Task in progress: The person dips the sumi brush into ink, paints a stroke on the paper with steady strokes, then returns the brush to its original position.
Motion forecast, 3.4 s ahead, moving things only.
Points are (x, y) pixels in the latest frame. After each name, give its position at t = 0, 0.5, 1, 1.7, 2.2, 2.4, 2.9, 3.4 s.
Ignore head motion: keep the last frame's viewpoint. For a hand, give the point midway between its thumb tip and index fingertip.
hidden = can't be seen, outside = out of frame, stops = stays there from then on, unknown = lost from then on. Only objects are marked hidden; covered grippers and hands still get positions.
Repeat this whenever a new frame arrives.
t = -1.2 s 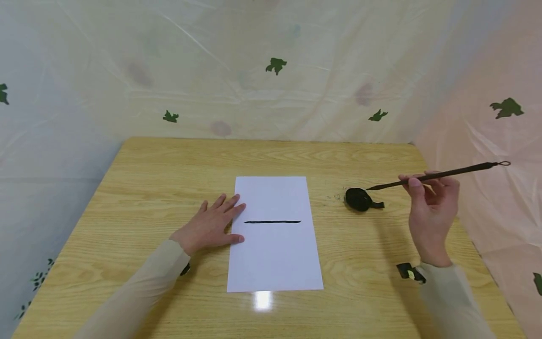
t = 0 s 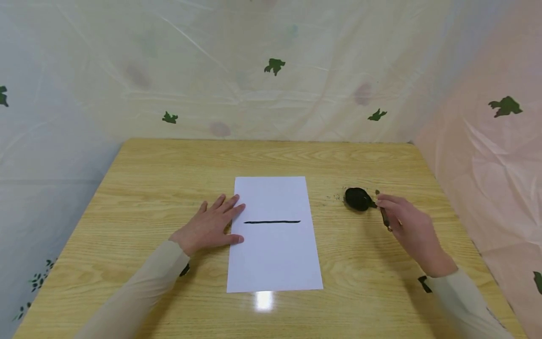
black sumi brush: (384, 213) (374, 219) (371, 223) (370, 228) (370, 229) (371, 229) (377, 230) (379, 231)
right hand: (381, 207) (376, 218) (376, 224) (376, 229) (378, 231) (378, 231) (382, 235) (383, 235)

